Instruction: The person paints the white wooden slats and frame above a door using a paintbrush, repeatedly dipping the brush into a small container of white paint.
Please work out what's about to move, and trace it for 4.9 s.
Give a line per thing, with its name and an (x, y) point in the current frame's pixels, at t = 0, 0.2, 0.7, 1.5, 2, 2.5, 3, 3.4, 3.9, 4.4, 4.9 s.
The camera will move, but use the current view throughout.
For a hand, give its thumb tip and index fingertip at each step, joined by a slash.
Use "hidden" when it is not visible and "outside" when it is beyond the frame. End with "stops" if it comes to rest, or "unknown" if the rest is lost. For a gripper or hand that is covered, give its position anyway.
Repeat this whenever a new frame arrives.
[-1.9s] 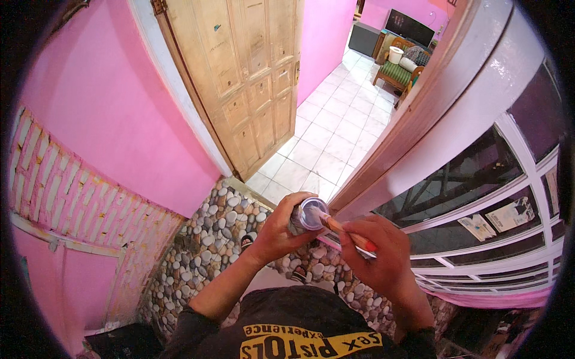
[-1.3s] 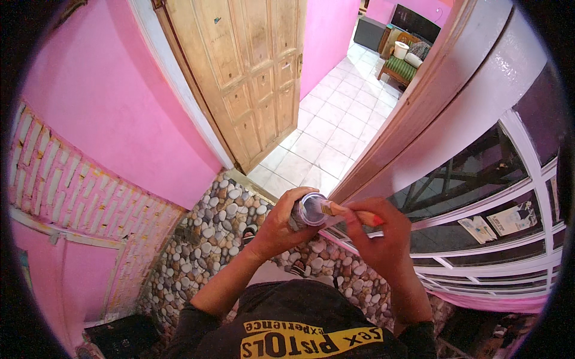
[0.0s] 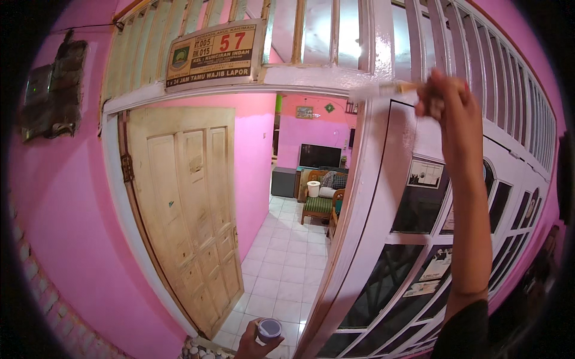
wooden paintbrush with red tip: (402, 88) (385, 28) outside outside outside outside outside outside outside outside (370, 48)
small paint can: (268, 331) (260, 334) (250, 335) (240, 335) (237, 333) (236, 332) (231, 329) (231, 329) (231, 328) (231, 328) (245, 339)
left hand: (282, 341)/(268, 323) (272, 340)/(259, 324) (263, 342)/(250, 328) (255, 343)/(241, 330) (251, 342)/(236, 331) (250, 341)/(236, 331) (247, 341)/(230, 329) (245, 340)/(229, 328) (238, 338)/(226, 328) (246, 340)/(232, 329) (256, 346)/(242, 333)
right hand: (436, 76)/(432, 89) (403, 9)/(405, 20) outside outside outside outside outside outside outside outside (366, 33)/(378, 47)

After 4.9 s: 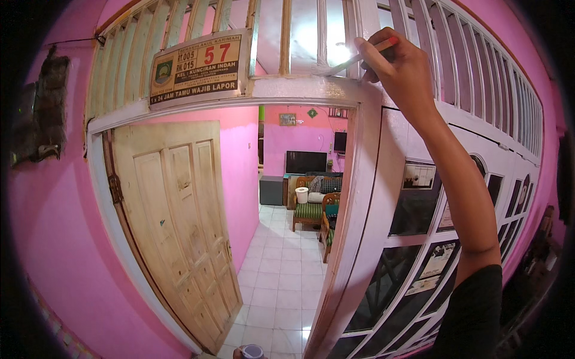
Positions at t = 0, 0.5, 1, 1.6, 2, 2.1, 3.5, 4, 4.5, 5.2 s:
wooden paintbrush with red tip: (361, 56) (368, 47) (366, 36) (356, 30) (354, 30) (359, 27) hidden outside outside (355, 46)
small paint can: (252, 353) (259, 358) outside outside outside outside (237, 349) (237, 349) (245, 351) outside
left hand: (265, 358)/(249, 347) outside/(256, 352) outside/(254, 358) outside/(251, 358) outside/(251, 357) outside/(251, 357) (252, 358)/(229, 347) outside/(231, 348) outside/(241, 350) outside/(256, 355)
right hand: (357, 41)/(368, 53) (374, 33)/(377, 40) (373, 17)/(379, 30) (367, 16)/(375, 31) (368, 15)/(374, 29) (374, 9)/(379, 24) outside outside outside (361, 32)/(361, 35)

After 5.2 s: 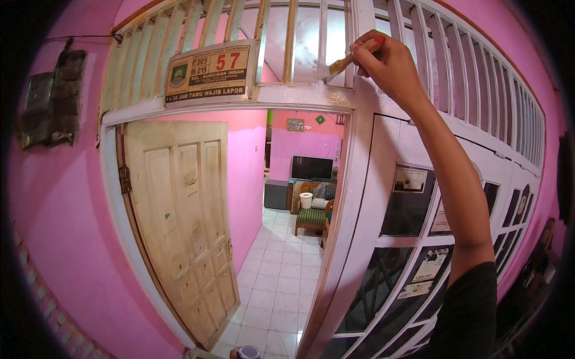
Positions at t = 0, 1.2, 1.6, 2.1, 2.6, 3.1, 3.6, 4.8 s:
wooden paintbrush with red tip: (350, 58) (396, 76) (370, 275) (361, 338) (368, 344) (390, 326) (390, 326) (382, 324)
small paint can: (249, 354) outside outside outside outside (345, 358) (356, 354) (347, 358)
left hand: outside/(247, 348) outside outside outside outside outside/(342, 356) outside/(352, 353) (361, 358)/(344, 350)
right hand: (355, 45)/(357, 48) (407, 79)/(401, 75) (385, 278)/(380, 272) (373, 337)/(367, 336) (382, 343)/(376, 344) (403, 322)/(394, 324) (401, 321)/(395, 322) (397, 320)/(391, 321)

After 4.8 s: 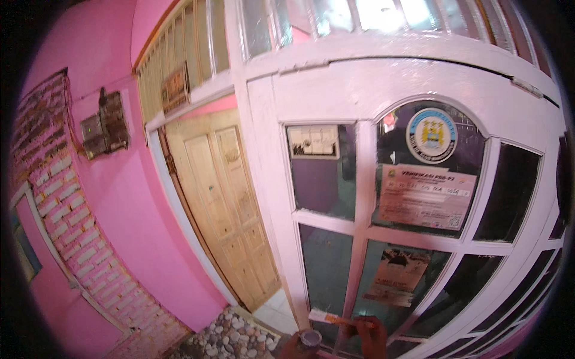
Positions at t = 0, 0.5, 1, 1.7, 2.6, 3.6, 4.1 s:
wooden paintbrush with red tip: (341, 320) (329, 316) (288, 328) (285, 329) (326, 284) outside outside
small paint can: (309, 341) (287, 328) (278, 330) (279, 332) (278, 326) (258, 329) (257, 322)
left hand: (320, 348)/(312, 332) (296, 337)/(287, 317) (287, 340)/(277, 317) (286, 343)/(277, 320) (289, 336)/(278, 317) (271, 337)/(261, 323) (267, 332)/(256, 319)
right hand: (360, 324)/(357, 321) (351, 319)/(352, 312) (297, 334)/(298, 328) (287, 332)/(288, 324) (348, 278)/(344, 277) outside outside

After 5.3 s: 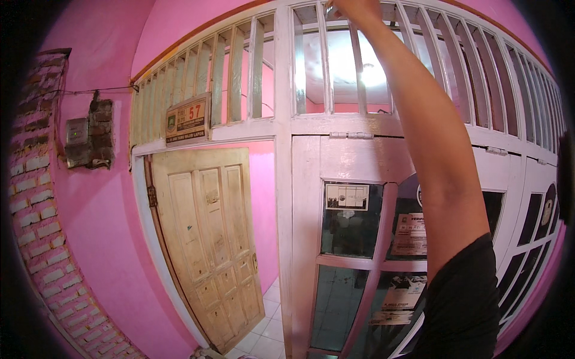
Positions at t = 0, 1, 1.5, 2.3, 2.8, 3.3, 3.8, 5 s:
wooden paintbrush with red tip: (332, 7) (303, 48) (369, 53) (336, 346) outside outside outside (188, 302)
small paint can: hidden outside outside outside outside outside outside (185, 316)
left hand: outside outside/(247, 358) outside outside outside outside outside (193, 324)/(187, 309)
right hand: outside (318, 24)/(325, 31) (406, 54)/(398, 54) (356, 337)/(356, 338) (332, 352)/(328, 353) outside outside (190, 301)/(193, 300)

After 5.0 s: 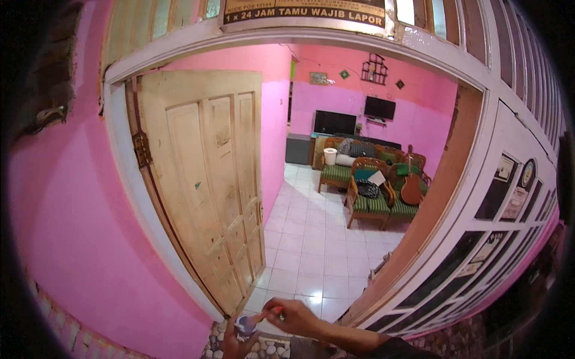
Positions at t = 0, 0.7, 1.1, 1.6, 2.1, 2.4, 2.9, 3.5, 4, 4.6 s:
wooden paintbrush with red tip: (261, 316) (304, 293) (411, 188) (467, 59) (465, 53) (479, 65) (474, 64) (491, 88) (382, 241) (271, 303)
small paint can: (244, 327) (259, 301) (257, 310) (250, 313) (250, 316) (253, 320) (252, 322) (253, 325) (247, 328) (235, 318)
left hand: (261, 334)/(243, 315) (269, 316)/(259, 289) (267, 322)/(260, 300) (260, 325)/(254, 305) (260, 328)/(255, 310) (262, 330)/(257, 313) (261, 333)/(256, 314) (265, 337)/(258, 315) (259, 339)/(252, 318) (247, 329)/(233, 307)
right hand: (266, 314)/(266, 309) (326, 288)/(319, 289) (447, 197)/(433, 193) (496, 74)/(485, 68) (494, 64)/(484, 63) (501, 75)/(494, 74) (502, 77)/(496, 75) (513, 105)/(507, 99) (411, 250)/(404, 249) (290, 305)/(288, 300)

